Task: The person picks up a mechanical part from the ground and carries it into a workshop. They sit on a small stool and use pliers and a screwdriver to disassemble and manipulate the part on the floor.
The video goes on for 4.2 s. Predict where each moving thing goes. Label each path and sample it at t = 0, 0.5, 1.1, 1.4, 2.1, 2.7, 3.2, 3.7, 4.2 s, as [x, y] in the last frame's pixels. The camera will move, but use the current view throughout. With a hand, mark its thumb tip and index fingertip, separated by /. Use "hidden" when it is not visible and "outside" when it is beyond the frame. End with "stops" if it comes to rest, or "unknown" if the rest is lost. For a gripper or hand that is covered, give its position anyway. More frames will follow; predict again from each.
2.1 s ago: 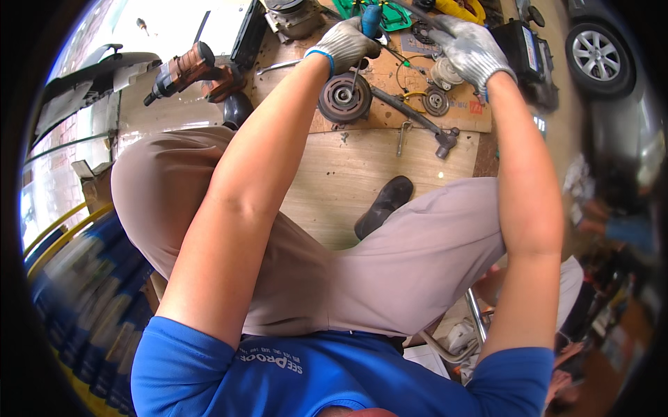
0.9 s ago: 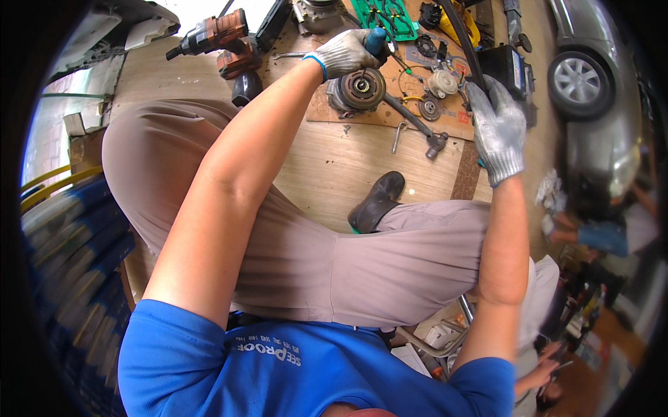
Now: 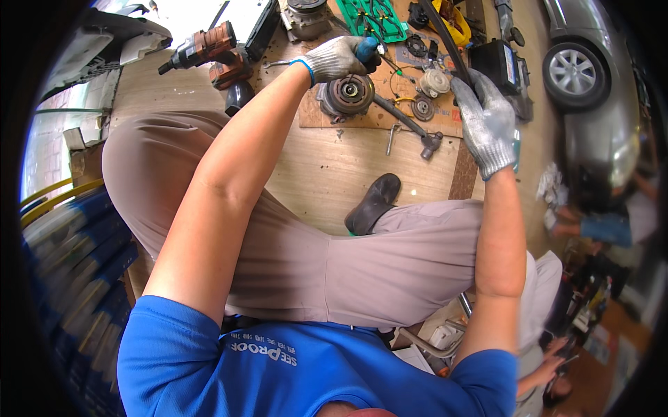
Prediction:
blue-handled screwdriver: [364, 52] [368, 53] [368, 56] [368, 55] [369, 54] [339, 46] [311, 66] [310, 66] [310, 53]
long dark metal pry tool: [449, 44] [443, 42] [403, 54] [398, 54] [399, 53] [438, 44] [440, 54] [431, 44] [371, 130]
left hand: [368, 75]/[376, 63] [369, 77]/[378, 65] [366, 80]/[371, 71] [367, 79]/[371, 70] [371, 78]/[373, 70] [355, 60]/[351, 47] [335, 70]/[327, 64] [336, 72]/[327, 68] [334, 57]/[327, 48]
right hand: [455, 83]/[462, 75] [450, 82]/[456, 72] [430, 84]/[438, 72] [423, 89]/[430, 80] [420, 91]/[429, 88] [436, 71]/[442, 60] [440, 74]/[443, 57] [429, 77]/[433, 67] [379, 154]/[380, 152]

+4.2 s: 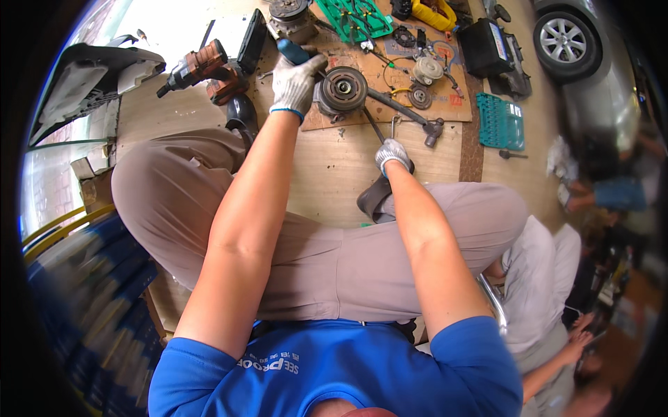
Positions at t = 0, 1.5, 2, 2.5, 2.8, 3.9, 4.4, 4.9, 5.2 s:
blue-handled screwdriver: [300, 56] [380, 110] [365, 118] [362, 119] [365, 118] [381, 101] [415, 60] [509, 57] [518, 56]
left hand: [324, 57]/[316, 50] [323, 76]/[316, 80] [336, 71]/[328, 73] [337, 74]/[331, 74] [335, 71]/[332, 71] [331, 71]/[329, 73] [324, 77]/[322, 73] [320, 72]/[317, 75] [344, 64]/[324, 61]
right hand: [385, 147]/[385, 146] [386, 129]/[387, 112] [369, 141]/[375, 121] [363, 145]/[371, 123] [366, 142]/[374, 119] [399, 115]/[396, 108] [423, 85]/[425, 65] [510, 83]/[519, 59] [515, 74]/[524, 51]

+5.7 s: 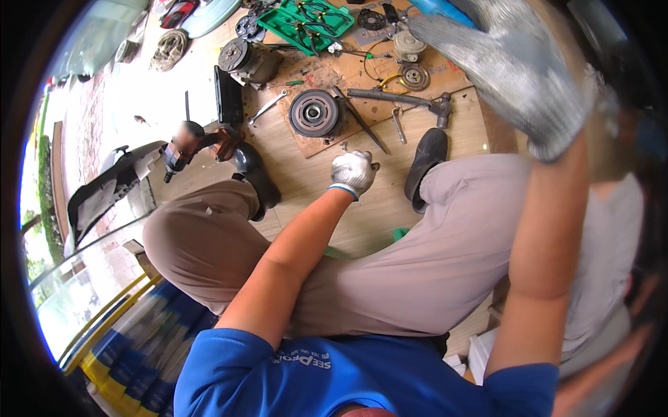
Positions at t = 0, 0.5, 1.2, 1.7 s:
left hand: [379, 163]/[367, 159] [287, 109]/[282, 106] [368, 107]/[360, 101] [350, 76]/[341, 67]
right hand: [410, 23]/outside [410, 11]/outside [431, 22]/outside [422, 21]/outside

